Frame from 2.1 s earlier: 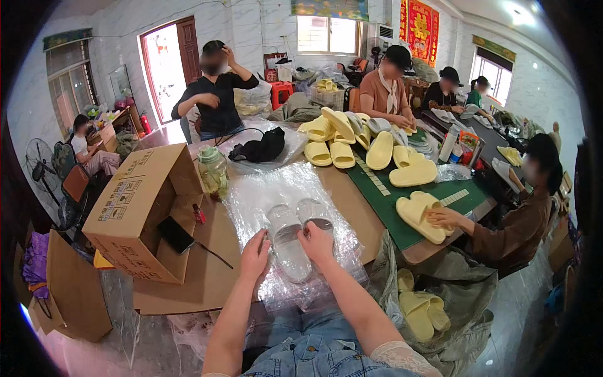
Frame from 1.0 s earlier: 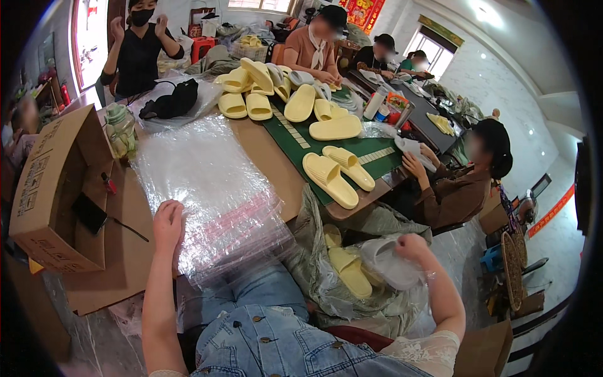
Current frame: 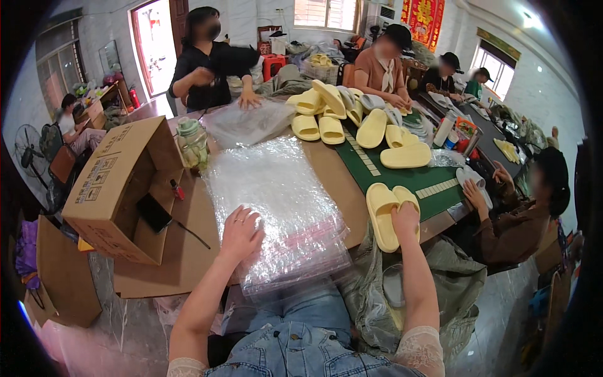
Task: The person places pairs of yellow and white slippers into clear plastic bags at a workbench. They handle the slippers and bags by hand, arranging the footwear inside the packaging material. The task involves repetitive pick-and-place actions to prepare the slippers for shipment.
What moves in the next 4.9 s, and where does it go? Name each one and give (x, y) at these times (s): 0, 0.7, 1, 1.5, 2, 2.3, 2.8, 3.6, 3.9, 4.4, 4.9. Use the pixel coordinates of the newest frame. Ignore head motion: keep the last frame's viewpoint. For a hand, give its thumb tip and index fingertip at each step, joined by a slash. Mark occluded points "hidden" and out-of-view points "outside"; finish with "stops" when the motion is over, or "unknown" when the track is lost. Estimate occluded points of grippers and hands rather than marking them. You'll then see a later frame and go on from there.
pair of yellow slippers: (392, 215) (392, 217) (393, 218) (392, 219) (394, 222) (394, 222) (394, 222) (395, 220) (393, 220) (380, 216) (318, 265)
clear plastic bag: (273, 205) (273, 205) (275, 206) (272, 204) (257, 187) (235, 176) (264, 202) (275, 204) (277, 204) (272, 208) (272, 206)
left hand: (262, 233)/(256, 214) (275, 240)/(270, 222) (288, 256)/(279, 226) (260, 216)/(273, 215) (237, 205)/(258, 194) (230, 218)/(242, 200) (292, 274)/(298, 261) (278, 249)/(269, 222) (274, 241)/(269, 222) (274, 231)/(274, 217) (278, 228)/(280, 213)
right hand: (394, 209)/(403, 208) (394, 210)/(401, 213) (394, 211)/(401, 214) (394, 210)/(401, 213) (358, 219)/(364, 215) (293, 208)/(271, 205) (303, 196)/(317, 170) (376, 196)/(387, 190) (382, 220)/(402, 219) (390, 213)/(391, 213) (320, 256)/(329, 253)

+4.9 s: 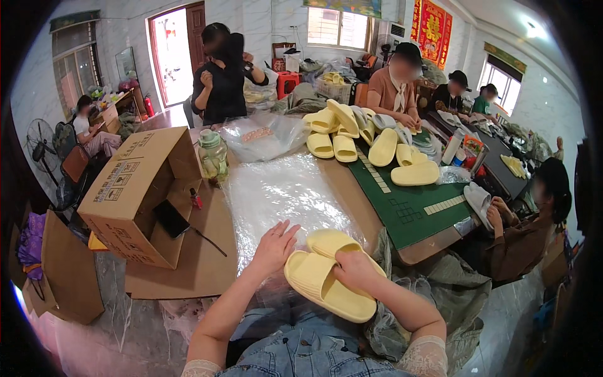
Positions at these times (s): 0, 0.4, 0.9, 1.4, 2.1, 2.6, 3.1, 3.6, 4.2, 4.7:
pair of yellow slippers: (333, 272) (299, 236) (300, 213) stops
left hand: (294, 240)/(296, 225) (301, 248)/(309, 235) (287, 251)/(290, 234) (274, 240)/(277, 229) stops
right hand: (332, 267)/(341, 264) (302, 233)/(307, 230) (292, 224)/(304, 208) (303, 235)/(308, 224) stops

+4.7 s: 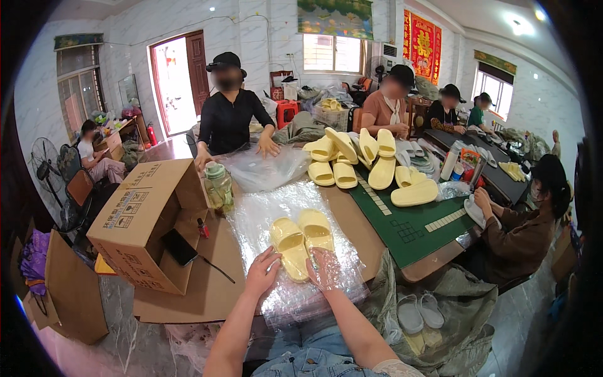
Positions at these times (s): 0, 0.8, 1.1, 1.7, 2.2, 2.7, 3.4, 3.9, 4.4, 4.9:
right hand: (310, 260)/(313, 253) (314, 259)/(316, 249) (314, 259)/(316, 250) (311, 260)/(314, 251) (310, 260)/(314, 251) (311, 260)/(314, 250) (310, 260)/(313, 252) (310, 264)/(310, 254) (302, 303)/(303, 300) (298, 240)/(309, 236)

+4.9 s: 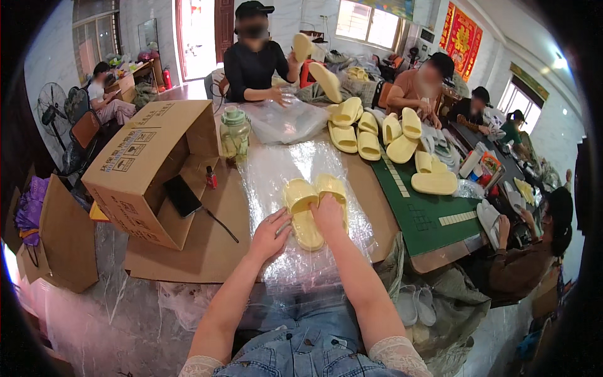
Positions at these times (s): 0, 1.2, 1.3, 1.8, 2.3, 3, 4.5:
pair of yellow slippers: (317, 210) (431, 294) (443, 309) (404, 294) hidden hidden hidden
pair of white slippers: hidden (441, 223) (441, 223) (441, 223) (441, 223) (433, 229) (418, 244)
clear plastic bag: (307, 215) (430, 301) (443, 314) (401, 299) hidden hidden hidden
left hand: (289, 229)/(291, 216) (288, 228)/(287, 224) (286, 227)/(284, 224) (281, 227)/(282, 223) (280, 228)/(282, 225) (289, 235)/(287, 228) (292, 209)/(302, 214)
right hand: (311, 204)/(323, 202) (435, 291)/(442, 289) (449, 303)/(455, 303) (396, 287)/(402, 289) (412, 282)/(412, 288) (433, 223)/(439, 224) (378, 231)/(383, 224)

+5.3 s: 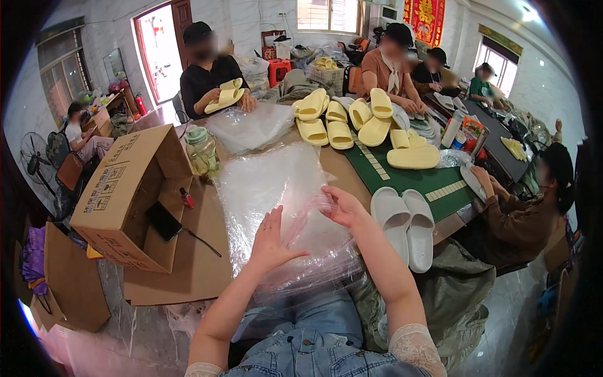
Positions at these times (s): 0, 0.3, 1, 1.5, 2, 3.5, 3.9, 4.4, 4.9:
pair of white slippers: (402, 227) (402, 227) (402, 227) (403, 228) (402, 227) (353, 280) (358, 266) (319, 252) (305, 234)
clear plastic bag: (281, 203) (275, 205) (277, 210) (289, 214) (288, 213) (286, 214) (281, 214) (283, 220) (292, 225)
left hand: (299, 241)/(281, 207) (272, 225)/(269, 225) (296, 246)/(293, 239) (309, 278)/(303, 242) (297, 260)/(299, 244) (297, 242)/(298, 238) (303, 256)/(309, 245) (306, 265)/(318, 254) (319, 284)/(333, 279)
right hand: (324, 188)/(317, 191) (326, 189)/(314, 197) (318, 233)/(299, 235) (408, 230)/(417, 226) (402, 218)/(409, 223) (365, 287)/(365, 276) (357, 266)/(365, 261) (322, 251)/(330, 249) (308, 227)/(317, 230)

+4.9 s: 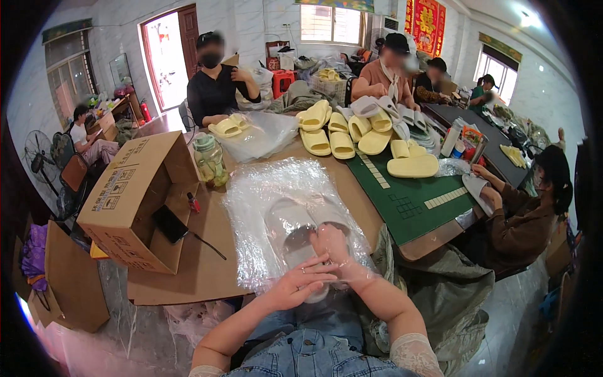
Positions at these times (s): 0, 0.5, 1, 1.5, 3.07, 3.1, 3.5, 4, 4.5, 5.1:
pair of white slippers: (308, 239) (307, 228) (305, 231) (305, 226) (421, 307) (421, 301) hidden hidden hidden hidden
clear plastic bag: (297, 229) (298, 232) (300, 231) (296, 228) (422, 312) (422, 307) hidden hidden hidden hidden
left hand: (321, 285)/(334, 280) (288, 255)/(286, 234) (275, 239)/(265, 223) (275, 240)/(263, 223) (271, 237)/(269, 232) (271, 237)/(269, 232) (269, 238)/(267, 232) (272, 241)/(266, 231) (249, 232)/(234, 225) (288, 258)/(266, 227)
right hand: (311, 233)/(319, 236) (302, 228)/(314, 218) (327, 283)/(331, 275) (303, 219)/(316, 220) (424, 297)/(431, 296) (425, 293)/(431, 292) (415, 261)/(417, 263) (346, 231)/(353, 218) (348, 243)/(354, 237) (354, 268)/(349, 271)

